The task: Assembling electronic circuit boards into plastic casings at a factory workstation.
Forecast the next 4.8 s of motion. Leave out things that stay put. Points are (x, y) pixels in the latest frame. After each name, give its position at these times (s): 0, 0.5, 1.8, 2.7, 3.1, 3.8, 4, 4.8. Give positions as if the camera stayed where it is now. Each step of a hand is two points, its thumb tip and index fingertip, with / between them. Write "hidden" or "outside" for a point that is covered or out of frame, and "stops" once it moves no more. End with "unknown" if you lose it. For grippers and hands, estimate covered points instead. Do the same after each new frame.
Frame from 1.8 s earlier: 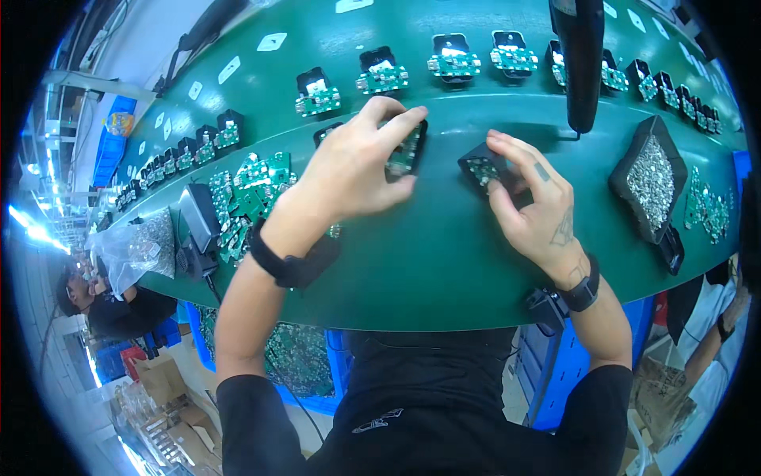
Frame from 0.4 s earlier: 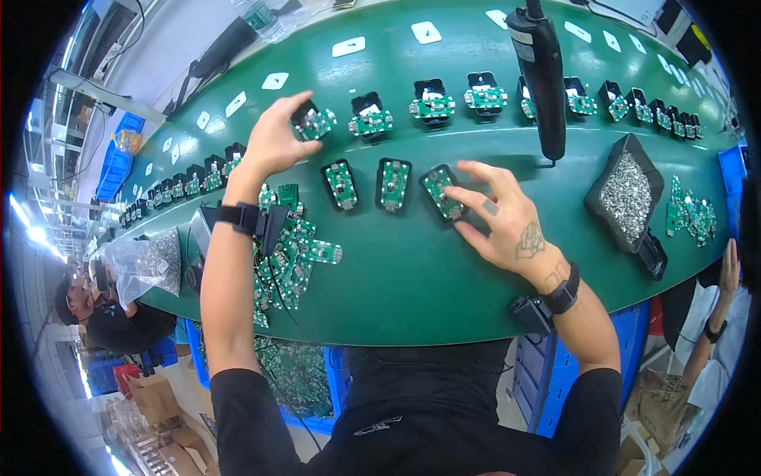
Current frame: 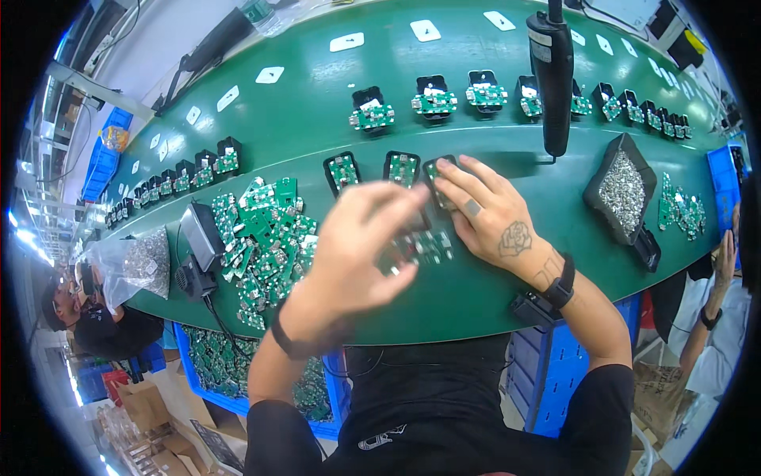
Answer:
black plastic casing: (413, 228) (439, 246) (445, 242) (445, 242) (445, 242) (453, 242) (463, 224) (463, 223)
green circuit board with wires: (422, 249) (441, 266) (448, 265) (448, 265) (448, 265) (456, 258) (466, 243) (469, 235)
left hand: (404, 255)/(420, 190) (430, 276)/(449, 216) (332, 336)/(346, 284) (90, 371)/(96, 364) (280, 293)/(266, 250) (443, 264)/(457, 215) (453, 258)/(463, 208) (450, 262)/(448, 243)
right hand: (461, 212)/(437, 179) (466, 208)/(444, 167) (490, 167)/(490, 143) (509, 178)/(510, 147) (509, 169)/(510, 143) (472, 256)/(451, 193) (483, 249)/(485, 234) (472, 261)/(470, 245)

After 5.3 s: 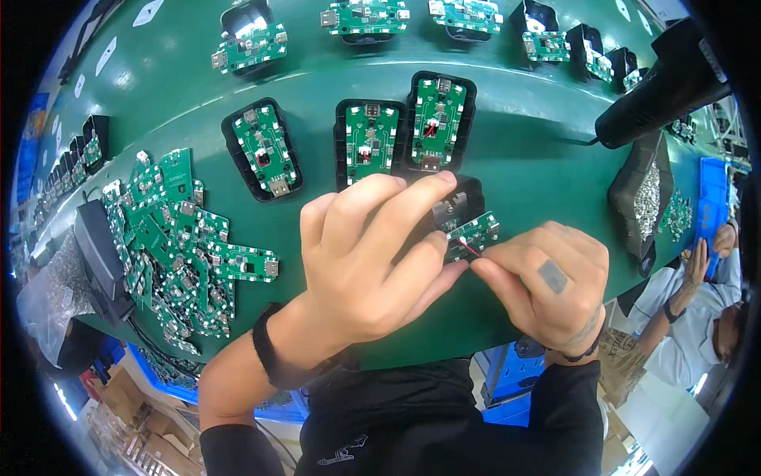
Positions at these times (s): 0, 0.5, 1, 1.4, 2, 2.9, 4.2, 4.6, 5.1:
black plastic casing: (458, 207) (450, 207) (447, 215) (446, 201) (451, 205) (475, 208) (488, 209) (492, 210) (494, 204)
green circuit board with wires: (468, 238) (464, 237) (476, 235) (479, 232) (483, 236) (488, 244) (501, 239) (502, 237) (508, 236)
left hand: (435, 260)/(424, 245) (441, 248)/(433, 235) (441, 244)/(449, 237) (427, 221)/(430, 215) (431, 233)/(438, 223) (450, 255)/(459, 231) (458, 258)/(475, 231) stops
right hand: (477, 260)/(499, 260) (480, 240)/(494, 262) (457, 236)/(471, 242) (443, 234)/(469, 237) (463, 257)/(471, 244) (482, 260)/(492, 262) (492, 252)/(496, 255) (499, 254)/(497, 247) (509, 254)/(517, 240)

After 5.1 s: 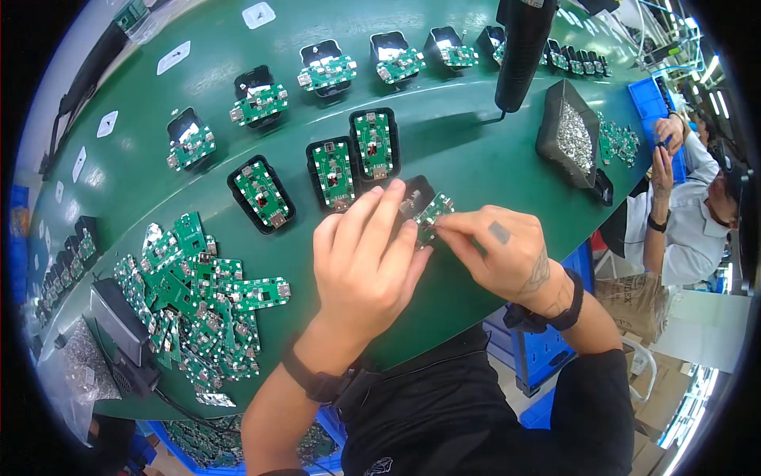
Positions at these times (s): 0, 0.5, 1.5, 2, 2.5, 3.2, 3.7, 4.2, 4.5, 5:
black plastic casing: (415, 199) (419, 199) (403, 238) (411, 243) (414, 244) (386, 258) (406, 249) (413, 252) (412, 249) (419, 249)
green circuit board with wires: (432, 217) (433, 219) (411, 232) (416, 235) (420, 233) (393, 236) (413, 236) (420, 238) (420, 234) (425, 233)
left hand: (412, 251)/(406, 228) (417, 251)/(411, 230) (423, 262)/(398, 182) (424, 256)/(415, 186) (423, 264)/(416, 191) (403, 262)/(390, 200) (419, 264)/(411, 199) (422, 261)/(413, 199) (426, 262)/(414, 200) (430, 262)/(417, 199)
right hand: (447, 234)/(443, 218) (439, 230)/(435, 220) (421, 237)/(420, 221) (422, 233)/(421, 221) (431, 242)/(430, 230) (401, 243)/(394, 227) (416, 246)/(408, 227) (418, 243)/(418, 232) (420, 243)/(422, 234) (425, 250)/(427, 241)

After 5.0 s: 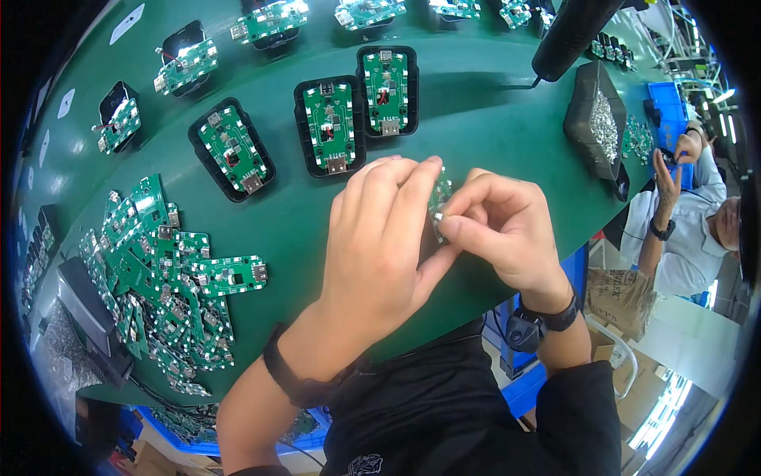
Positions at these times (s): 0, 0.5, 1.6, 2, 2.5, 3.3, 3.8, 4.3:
black plastic casing: (432, 223) (439, 225) hidden hidden hidden (432, 215) (438, 213) (446, 213)
green circuit board with wires: (441, 205) (449, 212) (453, 224) (459, 222) (457, 221) (444, 201) (449, 196) (456, 198)
left hand: (442, 238)/(438, 162) (444, 243)/(447, 163) (447, 246)/(449, 174) (452, 246)/(457, 173) (455, 246)/(455, 169) (445, 233)/(437, 164) (444, 233)/(447, 160) (450, 237)/(455, 162)
right hand: (440, 224)/(443, 214) (460, 209)/(461, 214) (463, 215)/(467, 218) (460, 206)/(472, 219) (460, 209)/(468, 215) (459, 210)/(457, 210) (465, 216)/(464, 208) (463, 242)/(462, 211)

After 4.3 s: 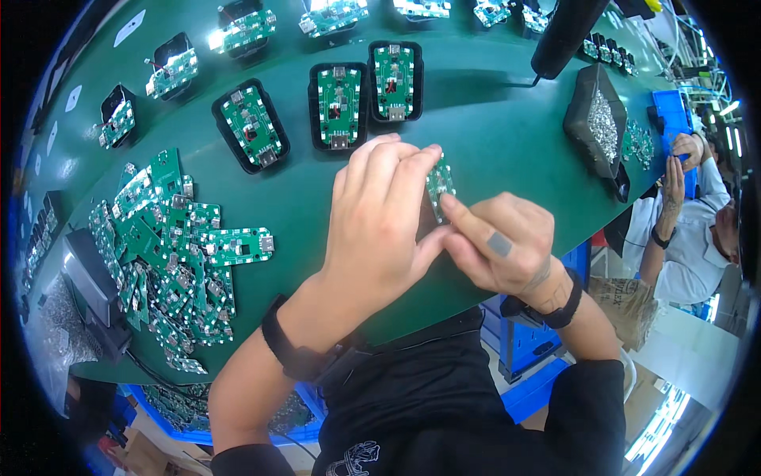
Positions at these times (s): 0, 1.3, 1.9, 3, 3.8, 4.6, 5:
black plastic casing: (429, 202) (410, 210) (379, 184) (405, 193) (411, 182) (411, 193) (411, 194)
green circuit board with wires: (440, 188) (423, 197) (416, 195) (406, 193) (412, 182) (412, 194) (413, 194)
left hand: (435, 226)/(438, 153) (417, 238)/(433, 146) (355, 210)/(373, 120) (391, 223)/(417, 127) (396, 221)/(415, 127) (405, 223)/(407, 123) (404, 225)/(410, 119)
right hand: (447, 232)/(444, 201) (442, 237)/(441, 201) (430, 228)/(432, 189) (424, 220)/(411, 185) (417, 219)/(406, 185) (435, 212)/(413, 184) (441, 218)/(418, 177)

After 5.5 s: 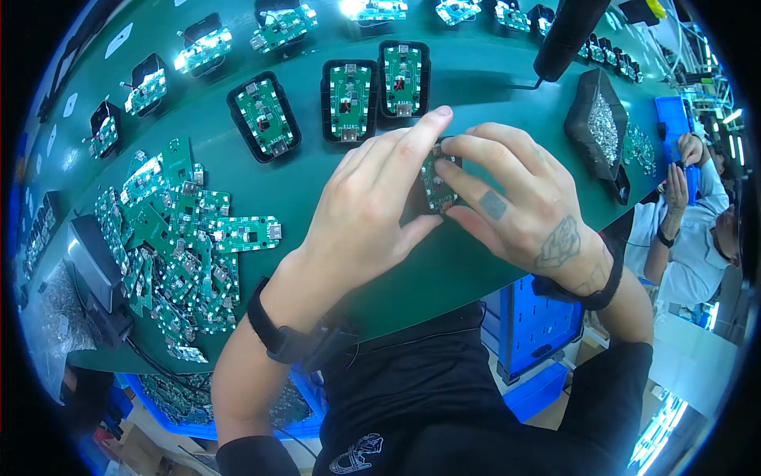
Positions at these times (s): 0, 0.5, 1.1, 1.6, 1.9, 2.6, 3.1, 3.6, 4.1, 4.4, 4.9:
black plastic casing: (440, 180) (438, 177) (435, 175) (438, 173) (436, 173) (433, 167) (440, 165) stops
green circuit board with wires: (441, 180) (439, 177) (435, 177) (436, 174) (435, 174) (433, 168) (439, 165) stops
left hand: (428, 216)/(447, 111) (427, 216)/(443, 114) (422, 217)/(439, 115) (419, 205)/(440, 116) (416, 202)/(434, 115) (417, 199)/(441, 120) (422, 197)/(446, 119) (414, 194)/(444, 134) stops
right hand: (467, 211)/(450, 169) (464, 208)/(445, 169) (460, 210)/(444, 171) (444, 197)/(444, 133) (445, 197)/(437, 137) (441, 191)/(435, 134) (445, 190)/(438, 131) (436, 180)/(428, 135) (441, 187)/(431, 122) (442, 183)/(432, 122) (440, 179)/(431, 117)

